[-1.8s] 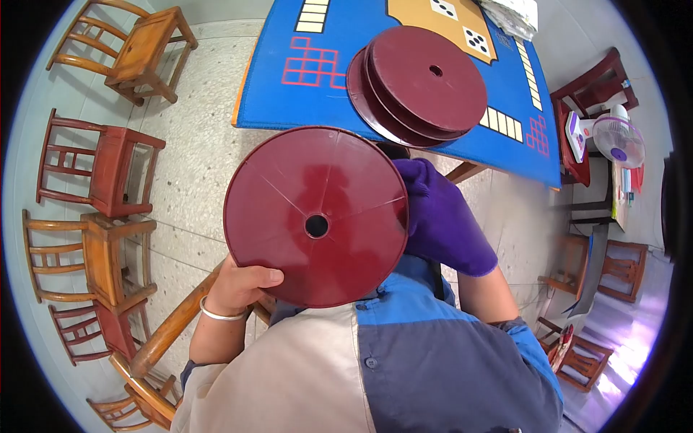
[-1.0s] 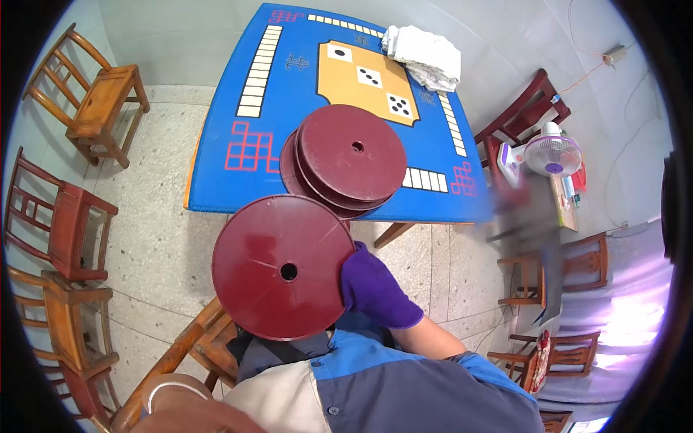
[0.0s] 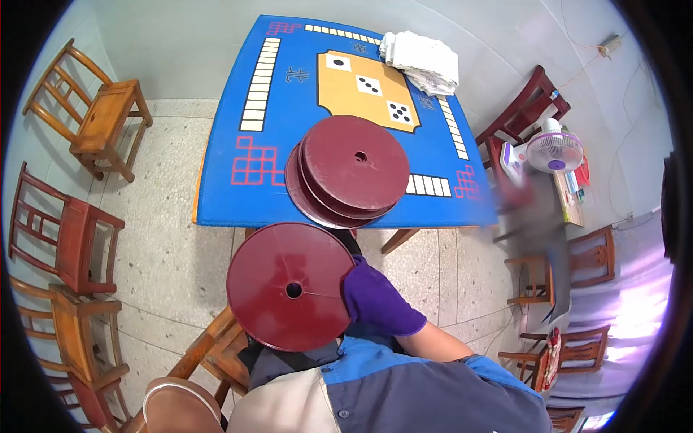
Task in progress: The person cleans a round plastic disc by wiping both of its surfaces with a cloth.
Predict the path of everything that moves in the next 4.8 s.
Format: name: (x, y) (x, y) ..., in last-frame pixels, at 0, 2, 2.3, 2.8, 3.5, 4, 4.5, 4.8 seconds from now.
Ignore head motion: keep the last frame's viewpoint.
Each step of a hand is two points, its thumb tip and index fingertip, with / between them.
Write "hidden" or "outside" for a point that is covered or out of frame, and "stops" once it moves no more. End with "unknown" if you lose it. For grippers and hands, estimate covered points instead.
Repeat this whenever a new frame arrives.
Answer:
maroon plastic disc: (292, 287) (287, 288) (294, 285) (295, 280) (291, 242) (266, 259) (276, 261) (275, 261)
right hand: (342, 298)/(344, 289) (341, 295)/(343, 294) (337, 302)/(340, 289) (346, 295)/(349, 293) (329, 296)/(335, 263) (330, 290)/(332, 267) (334, 295)/(337, 271) (336, 285)/(339, 269)

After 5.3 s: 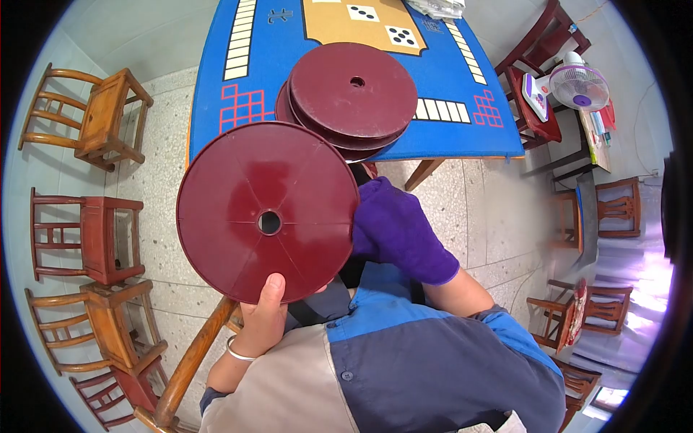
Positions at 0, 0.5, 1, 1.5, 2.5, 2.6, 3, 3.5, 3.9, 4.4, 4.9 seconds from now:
maroon plastic disc: (269, 214) (266, 219) (264, 223) (251, 196) (231, 216) (234, 219) (233, 222) (240, 223) (232, 221) (242, 223) (231, 222)
purple cloth: (400, 231) (395, 234) (393, 234) (375, 246) (368, 248) (369, 247) (372, 249) (382, 225) (380, 225) (386, 216) (374, 237)
left hand: (279, 276)/(284, 243) (273, 282)/(262, 251) (271, 287)/(261, 251) (300, 303)/(304, 268) (278, 265)/(289, 233) (278, 267)/(291, 236) (275, 274)/(291, 245) (276, 277)/(288, 245) (274, 280)/(278, 246) (271, 282)/(289, 253) (264, 285)/(281, 253)
right hand: (352, 224)/(357, 221) (348, 234)/(349, 220) (346, 245)/(347, 223) (322, 255)/(322, 236) (332, 249)/(319, 238) (332, 242)/(323, 230) (330, 254)/(319, 243) (338, 238)/(323, 220) (337, 244)/(319, 233) (338, 238)/(323, 210) (332, 231)/(320, 214)

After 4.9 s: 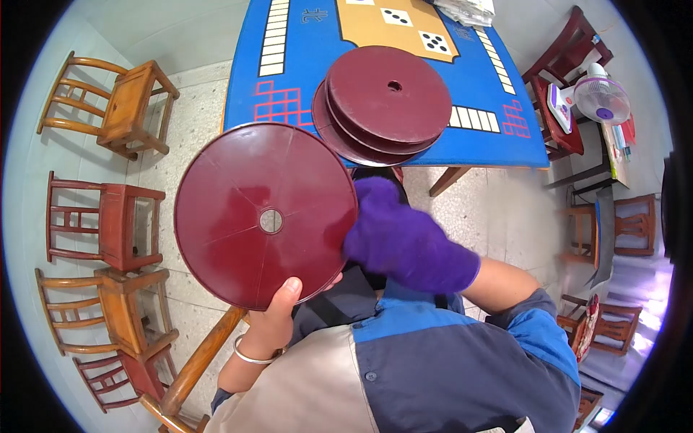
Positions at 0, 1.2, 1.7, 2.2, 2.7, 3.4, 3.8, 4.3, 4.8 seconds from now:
maroon plastic disc: (267, 218) (270, 218) (268, 217) (285, 224) (284, 218) (287, 223) (279, 222) (272, 223) (284, 216)
purple cloth: (408, 240) (421, 227) (428, 238) (409, 241) (395, 252) (397, 242) (390, 247) (421, 226) (393, 253)
left hand: (299, 282)/(315, 251) (303, 284)/(293, 237) (304, 285)/(297, 236) (316, 287)/(328, 264) (315, 282)/(316, 257) (314, 286)/(320, 259) (312, 286)/(313, 261) (302, 286)/(303, 250) (316, 280)/(313, 245)
right hand: (367, 233)/(357, 215) (377, 212)/(363, 193) (383, 230)/(379, 200) (358, 252)/(336, 228) (354, 256)/(323, 232) (356, 249)/(329, 228) (355, 242)/(329, 222) (376, 229)/(350, 213) (350, 263)/(336, 249)

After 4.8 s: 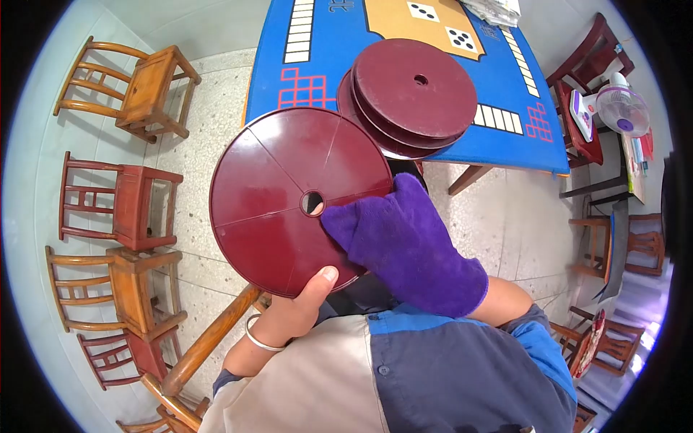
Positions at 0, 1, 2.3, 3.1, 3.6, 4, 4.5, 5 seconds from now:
maroon plastic disc: (304, 202) (298, 197) (244, 186) (255, 191) (265, 198) (276, 199) stops
purple cloth: (412, 247) (401, 240) (421, 241) (400, 251) (416, 231) (424, 221) (415, 244) (427, 221)
left hand: (333, 269)/(331, 234) (325, 251)/(330, 230) (273, 256)/(295, 215) (293, 258)/(298, 221) (300, 263)/(316, 232) (307, 263)/(318, 227) (300, 261)/(314, 225) (301, 258)/(312, 225)
right hand: (368, 254)/(355, 239) (343, 237)/(346, 227) (393, 228)/(367, 201) (353, 256)/(333, 246) (370, 236)/(357, 225) (379, 226)/(360, 218) (379, 246)/(359, 229) (387, 234)/(364, 219)

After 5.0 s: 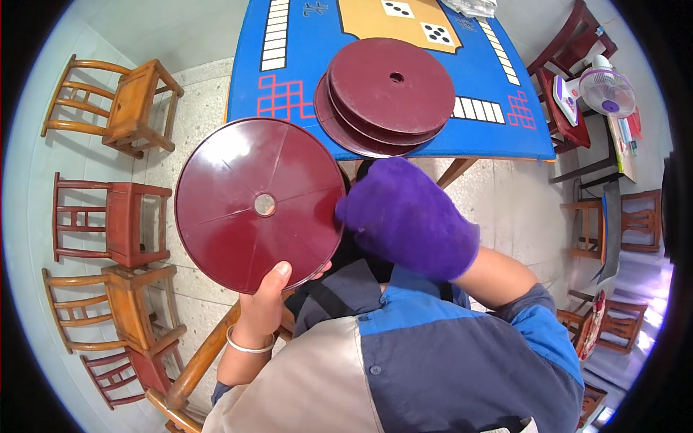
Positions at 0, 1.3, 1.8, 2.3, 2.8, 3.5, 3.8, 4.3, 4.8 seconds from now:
maroon plastic disc: (262, 205) (286, 171) (258, 190) (265, 203) (262, 203) (266, 201) (276, 201) (281, 199) (274, 203)
purple cloth: (409, 218) (390, 223) (401, 220) (402, 220) (390, 246) (390, 254) (380, 238) (377, 227) (386, 232)
left hand: (286, 263)/(296, 230) (231, 279)/(277, 223) (272, 242)/(274, 211) (273, 257)/(271, 225) (269, 257)/(269, 226) (281, 253)/(287, 235) (280, 249)/(286, 230) (294, 249)/(300, 236) (283, 253)/(290, 236)
right hand: (370, 233)/(345, 220) (340, 237)/(337, 201) (361, 220)/(352, 202) (360, 230)/(343, 220) (356, 245)/(336, 234) (341, 251)/(326, 238) (332, 241)/(320, 228) (334, 236)/(307, 213) (344, 235)/(317, 218)

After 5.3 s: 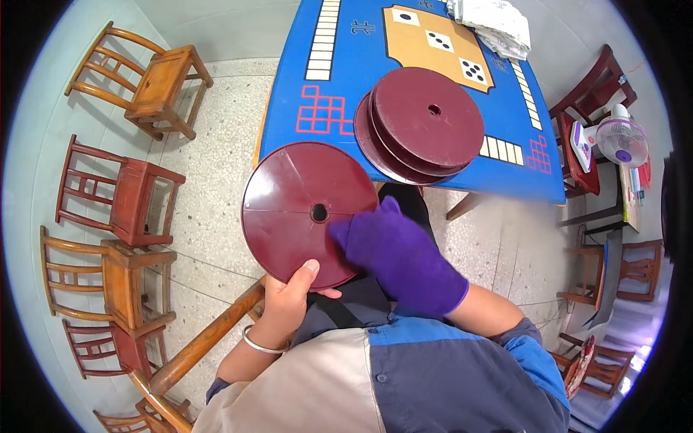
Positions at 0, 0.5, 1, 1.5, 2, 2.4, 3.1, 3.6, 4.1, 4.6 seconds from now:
maroon plastic disc: (313, 213) (317, 205) (297, 214) (321, 216) (345, 197) stops
purple cloth: (401, 257) (414, 232) (422, 231) (476, 214) (435, 238) (420, 238) (426, 237) (420, 220) (415, 219) (411, 192)
stack of maroon plastic discs: (422, 124) (422, 124) (421, 122) (440, 106) stops
left hand: (315, 262)/(321, 242) (295, 242)/(305, 226) (282, 253)/(285, 240) (302, 257)/(305, 236) (330, 239)/(324, 209) (344, 237)/(340, 213) stops
right hand: (364, 249)/(345, 230) (385, 225)/(367, 204) (391, 214)/(383, 184) (442, 213)/(458, 155) (404, 227)/(390, 210) (387, 227)/(376, 217) (386, 227)/(379, 217) (383, 212)/(370, 193) (381, 206)/(372, 187) (371, 193)/(362, 172)

